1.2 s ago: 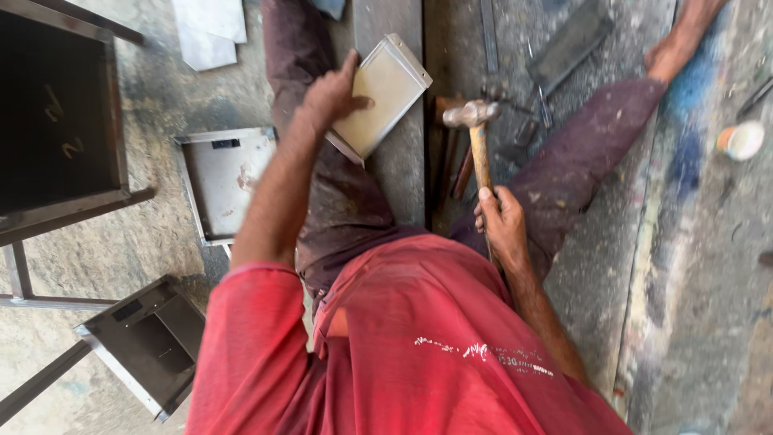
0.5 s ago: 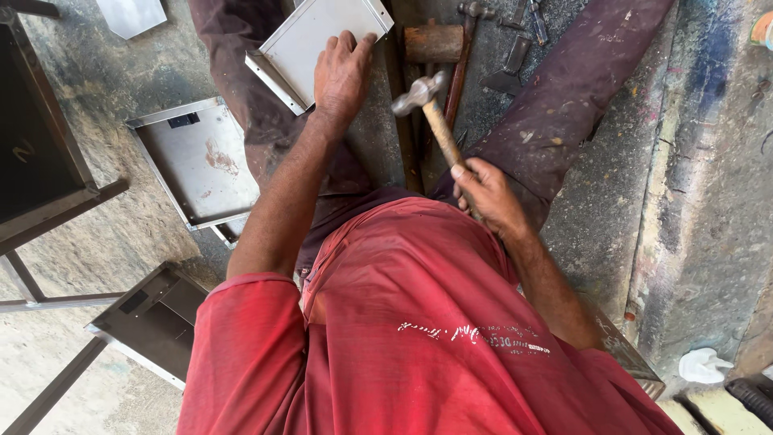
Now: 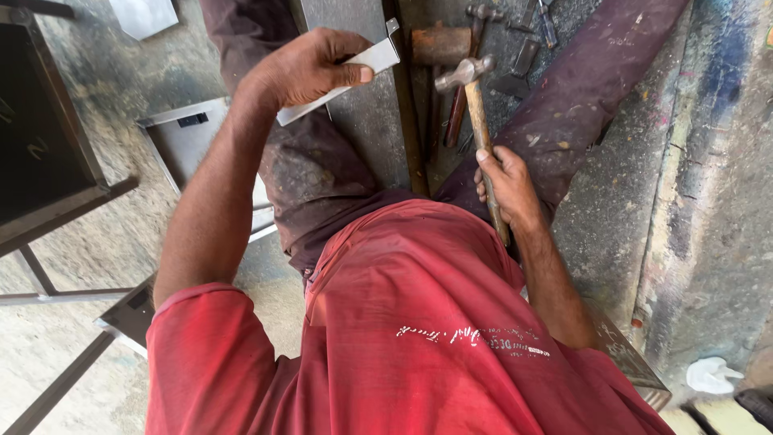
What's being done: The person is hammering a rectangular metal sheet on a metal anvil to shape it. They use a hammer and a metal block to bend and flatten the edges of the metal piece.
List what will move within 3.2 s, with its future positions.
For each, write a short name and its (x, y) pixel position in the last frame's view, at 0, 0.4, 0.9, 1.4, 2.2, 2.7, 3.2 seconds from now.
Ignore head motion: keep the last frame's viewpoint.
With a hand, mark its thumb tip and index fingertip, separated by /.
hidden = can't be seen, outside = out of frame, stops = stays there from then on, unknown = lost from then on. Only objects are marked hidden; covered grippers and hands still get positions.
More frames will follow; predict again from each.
hammer with light wooden handle: (481, 133) (477, 128) (460, 22) (445, 41) stops
hammer with reddish handle: (460, 97) (460, 97) (460, 97) (471, 64) (471, 81) (453, 99) (493, 77)
left hand: (374, 79)/(378, 59) (373, 79)/(372, 56) (366, 76)/(355, 57) (368, 79)/(358, 59) (376, 78)/(364, 55) stops
right hand: (480, 152)/(478, 160) (474, 147)/(473, 154) (460, 40)/(464, 13) (449, 113)/(464, 98) (475, 134)/(474, 121) (463, 136)/(468, 101) (500, 112)/(507, 75)

